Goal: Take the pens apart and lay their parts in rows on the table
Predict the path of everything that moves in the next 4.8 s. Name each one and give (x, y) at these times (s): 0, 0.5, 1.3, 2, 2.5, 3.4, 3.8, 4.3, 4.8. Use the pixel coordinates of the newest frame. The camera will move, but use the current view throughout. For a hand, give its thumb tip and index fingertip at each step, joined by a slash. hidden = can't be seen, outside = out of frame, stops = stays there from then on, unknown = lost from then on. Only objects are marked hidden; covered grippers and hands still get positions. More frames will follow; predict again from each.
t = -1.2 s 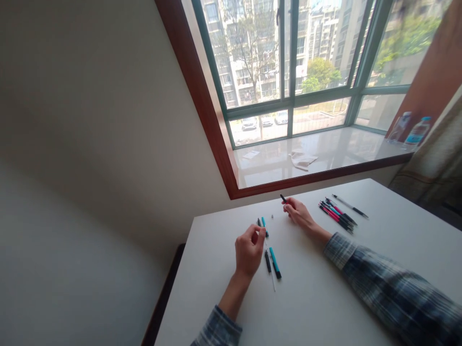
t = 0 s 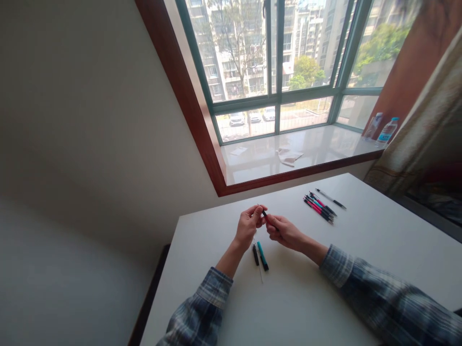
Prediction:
pink pen barrel: (269, 222) (275, 230) (278, 234) (276, 225) (277, 227) (282, 226) (284, 226) (282, 226) (288, 221)
black pen grip section: (264, 213) (269, 222) (269, 223) (267, 220) hidden hidden (264, 215) (266, 212) (260, 209)
thin ink refill: hidden hidden hidden hidden hidden hidden (271, 220) (272, 217) (282, 211)
left hand: (264, 207)/(267, 211) (269, 212)/(271, 214) (267, 212)/(278, 212) (274, 218)/(270, 220) (274, 216)/(265, 220) (273, 215)/(267, 218) (263, 208)/(257, 213) (264, 208)/(263, 204) (257, 203)/(256, 201)
right hand: (269, 215)/(267, 225) (272, 221)/(270, 231) (273, 223)/(276, 233) (273, 228)/(274, 226) (272, 222)/(272, 228) (274, 222)/(271, 225) (273, 228)/(277, 225) (274, 224)/(274, 228) (275, 221)/(276, 221)

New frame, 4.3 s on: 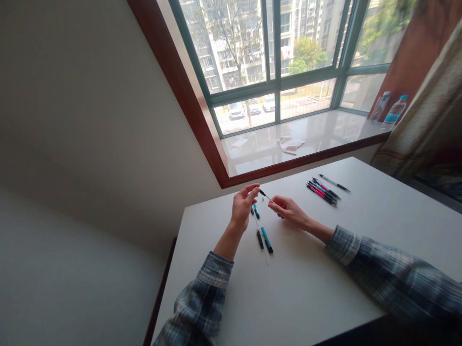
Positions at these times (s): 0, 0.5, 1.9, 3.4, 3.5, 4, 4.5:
black pen grip section: (262, 192) (255, 189) (265, 200) stops
thin ink refill: (269, 198) (279, 192) (263, 205) (255, 210) (258, 211) (259, 212) (246, 206)
left hand: (260, 188)/(260, 186) (253, 185)/(252, 183) (238, 213)/(241, 208) (253, 207)/(254, 208) (242, 203)/(242, 203) (258, 210)/(259, 211) (235, 200)/(236, 201)
right hand: (270, 204)/(272, 209) (272, 201)/(273, 202) (271, 208)/(268, 208) (260, 216)/(259, 224) (262, 214)/(262, 222) (260, 215)/(261, 227) (261, 215)/(263, 220)

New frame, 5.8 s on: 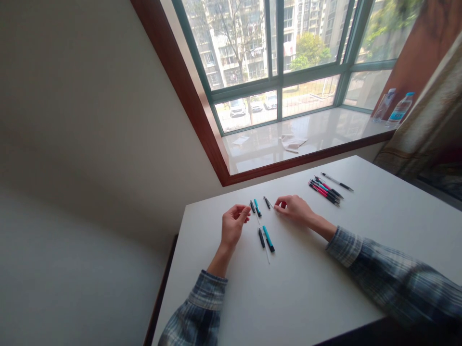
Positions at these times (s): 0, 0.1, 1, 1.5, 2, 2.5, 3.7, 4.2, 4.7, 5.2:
pink pen barrel: hidden hidden (277, 216) (281, 204) hidden hidden (256, 207) (262, 206) (280, 200) (280, 205)
left hand: (251, 207)/(250, 211) (251, 206)/(250, 211) (266, 216)/(266, 220) (256, 210)/(256, 207) (257, 215)/(258, 212) (257, 215)/(258, 212) (254, 210)/(252, 207) (260, 214)/(258, 212) (253, 213)/(250, 212) (253, 213)/(250, 213)
right hand: (276, 207)/(277, 209) (276, 208)/(276, 210) (261, 221)/(260, 217) (267, 208)/(266, 203) (268, 208)/(266, 203) (269, 207)/(268, 209) (265, 206)/(265, 200) (268, 200)/(267, 195) (283, 205)/(280, 205) (284, 205)/(280, 206)

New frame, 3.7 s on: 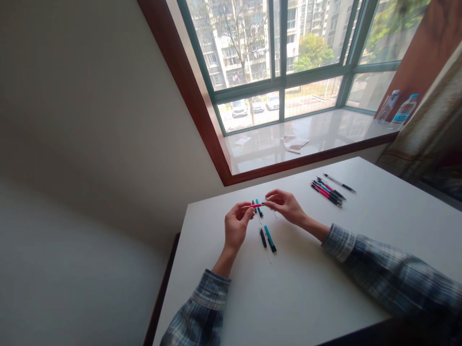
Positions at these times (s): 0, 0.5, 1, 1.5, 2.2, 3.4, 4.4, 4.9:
pink pen barrel: (257, 205) (263, 204) (280, 199) (280, 204) (274, 207) stops
left hand: (255, 208)/(253, 205) (261, 212)/(258, 210) (254, 211)/(251, 210) (254, 211)/(251, 211) (260, 212)/(258, 214) (263, 213)/(265, 214) stops
right hand: (265, 204)/(266, 199) (268, 198)/(268, 194) (284, 204)/(281, 203) (284, 204)/(280, 205) (273, 209)/(271, 208) (273, 198)/(273, 199) stops

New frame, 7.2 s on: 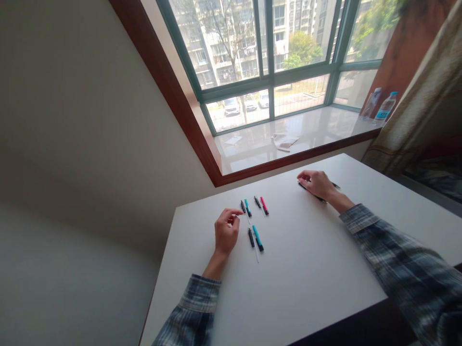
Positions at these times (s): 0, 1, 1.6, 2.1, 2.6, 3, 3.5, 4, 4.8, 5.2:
pink pen with black grip: hidden hidden hidden (314, 184) (318, 168) (272, 188) (254, 214) (256, 213) (254, 219) (257, 220)
left hand: (237, 218)/(244, 215) (239, 219)/(247, 217) (238, 219)/(246, 218) (238, 220)/(247, 217) (238, 219)/(246, 216) (245, 215)/(245, 211) (235, 208)/(239, 203) (236, 209)/(238, 205) (236, 210)/(238, 211) (240, 212)/(242, 213)
right hand: (301, 180)/(298, 179) (271, 208)/(264, 207) (296, 182)/(294, 182) (305, 180)/(309, 179) (312, 165)/(311, 167) (279, 192)/(283, 193) (266, 216)/(265, 217) (266, 211)/(264, 215) (262, 219)/(260, 224) (262, 228)/(268, 229)

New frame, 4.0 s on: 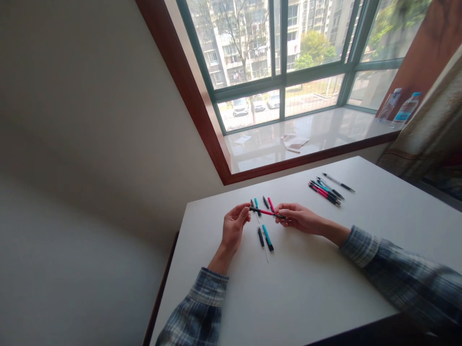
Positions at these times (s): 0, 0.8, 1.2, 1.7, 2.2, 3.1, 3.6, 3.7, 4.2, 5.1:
pink pen with black grip: (269, 213) (267, 219) (270, 220) (279, 230) (281, 225) (286, 215) (284, 221) (284, 224) (282, 214) (275, 222)
left hand: (249, 208)/(251, 205) (249, 209)/(251, 211) (254, 211)/(255, 212) (266, 217)/(266, 219) (268, 218)/(267, 220) (275, 226)/(275, 214) (256, 213)/(258, 204) (255, 213)/(257, 204) (255, 212)/(258, 205) (265, 215)/(267, 205)
right hand: (279, 212)/(276, 215) (276, 219)/(272, 225) (275, 228)/(281, 229) (273, 230)/(271, 240) (273, 233)/(281, 227) (272, 225)/(271, 224) (281, 230)/(278, 229) (282, 233)/(278, 232) (277, 219)/(272, 218) (275, 219)/(268, 227)

